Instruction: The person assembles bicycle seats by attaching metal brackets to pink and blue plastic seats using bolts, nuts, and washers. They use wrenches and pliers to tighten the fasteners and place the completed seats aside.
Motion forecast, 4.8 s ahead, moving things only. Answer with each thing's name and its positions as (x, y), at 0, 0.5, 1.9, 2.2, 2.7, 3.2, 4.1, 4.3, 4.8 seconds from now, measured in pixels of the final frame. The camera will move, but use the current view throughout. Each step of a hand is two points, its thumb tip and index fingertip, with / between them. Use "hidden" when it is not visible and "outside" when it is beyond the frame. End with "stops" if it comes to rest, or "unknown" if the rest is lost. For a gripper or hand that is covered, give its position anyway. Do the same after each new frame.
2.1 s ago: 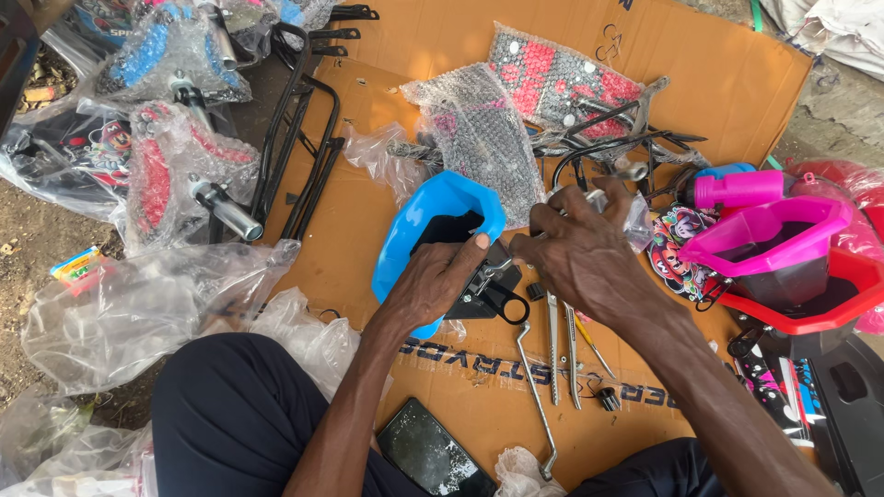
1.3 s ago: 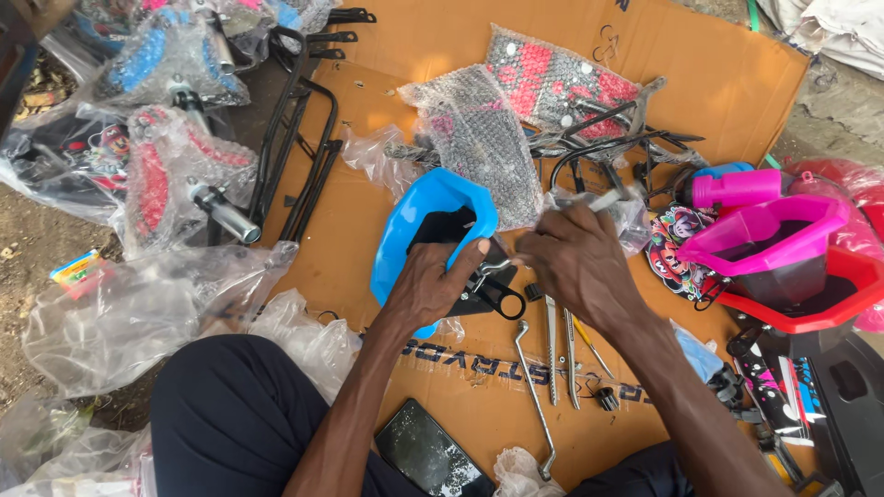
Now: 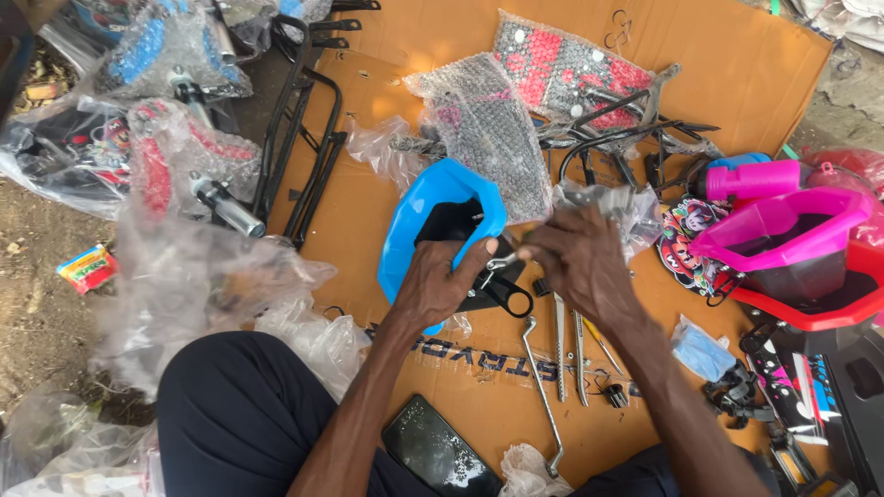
blue and black plastic basket: (443, 232) (445, 232) (444, 234) (452, 233) (460, 217) (457, 224) (534, 206) (577, 174) (773, 211)
straight silver ring wrench: (559, 229) (562, 224) (547, 301) (548, 218) (550, 206) (550, 250) (552, 367) stops
left hand: (491, 245)/(457, 281) (490, 246)/(466, 276) (485, 242)/(469, 271) (492, 241)/(459, 275) (486, 234)/(462, 271) (485, 237)/(458, 277) (548, 286)/(532, 266) (538, 284)/(524, 227) (516, 272)/(509, 237)
right hand: (527, 255)/(528, 254) (539, 254)/(526, 247) (513, 278)/(510, 281) (535, 255)/(524, 248) (529, 240)/(524, 241) (517, 252)/(521, 258) (533, 310)/(527, 298) (613, 262)/(608, 243) (726, 258)/(728, 264)

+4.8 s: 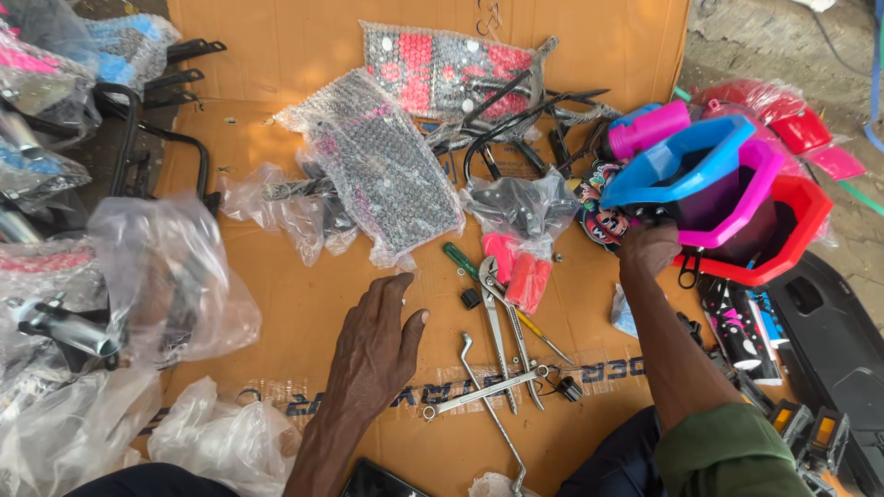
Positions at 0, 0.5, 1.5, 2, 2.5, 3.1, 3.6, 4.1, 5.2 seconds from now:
large clear plastic bag: (175, 279) (209, 217) (206, 309) (237, 294) (317, 470) (322, 446) stops
small black ribbed clamp: (569, 389) (569, 389) (569, 389) (569, 389) (569, 389) (569, 389) (570, 384) (472, 296) (481, 317)
small clear plastic pouch: (386, 366) (386, 366) (386, 366) (386, 366) (386, 366) (386, 366) (386, 366) (386, 366) (304, 317)
small silver nut: (406, 305) (406, 305) (406, 305) (406, 305) (406, 305) (412, 341) hidden hidden hidden
left hand: (421, 314)/(406, 275) (317, 264)/(268, 228) (118, 340)/(80, 327) (132, 337)/(109, 322) (240, 324)/(235, 314) (322, 334)/(283, 310) (346, 330)/(327, 311) (353, 335)/(338, 317) (295, 327)/(285, 324)
right hand: (649, 218)/(652, 224) (624, 248)/(649, 235) (232, 328)/(269, 265) (268, 363)/(245, 340) (296, 474)/(257, 459) (422, 359)/(409, 350) (562, 392)/(576, 369) (463, 307)/(465, 281) (479, 328)/(494, 310)

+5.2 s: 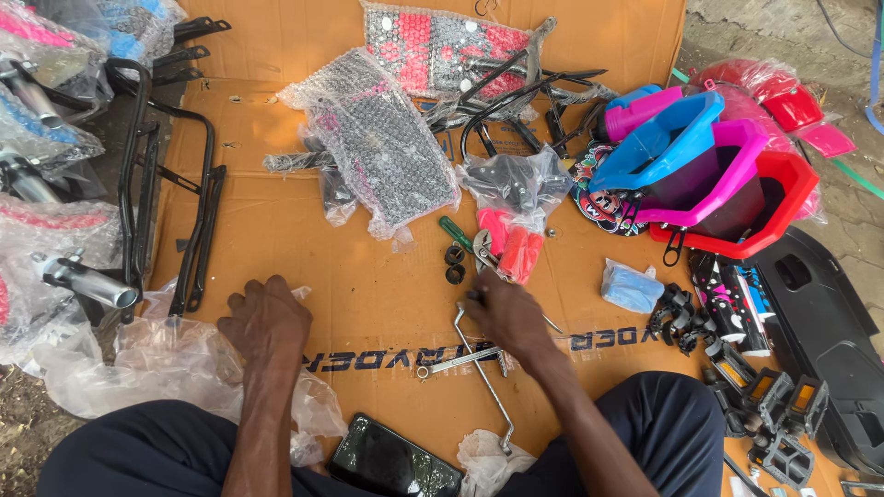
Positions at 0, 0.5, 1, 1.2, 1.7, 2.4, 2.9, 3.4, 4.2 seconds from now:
small black ribbed clamp: (471, 294) (453, 276) stops
small clear plastic pouch: (297, 294) (287, 292) (278, 290) stops
left hand: (288, 302)/(278, 299) (310, 283)/(286, 274) (363, 292)/(350, 280) (407, 319)/(397, 297) (343, 371)/(330, 341) (574, 481)/(585, 450) (586, 489)/(595, 459) (544, 443)/(543, 415) (310, 326)/(292, 327)
right hand: (468, 303)/(483, 286) (543, 235)/(546, 232) (537, 308)/(536, 309) (516, 329)/(516, 321) (745, 326)/(727, 310) (772, 486)/(774, 475) (814, 485)/(813, 475) (777, 487)/(776, 471) (815, 437)/(813, 420)

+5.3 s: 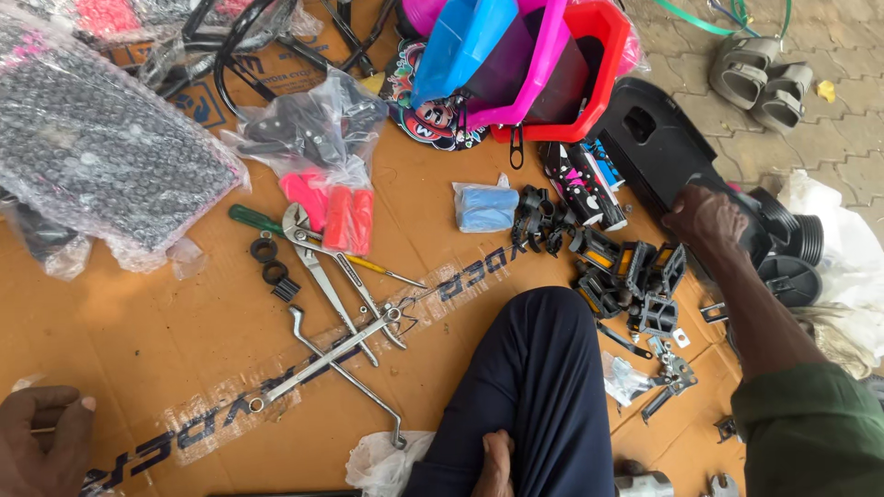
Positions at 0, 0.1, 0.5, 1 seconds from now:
left hand: (87, 400)/(68, 406) (94, 398)/(74, 401) (106, 398)/(85, 393) (123, 399)/(97, 392)
right hand: (663, 226)/(670, 210) (669, 225)/(673, 211) (633, 212)/(629, 209) (695, 353)/(699, 350)

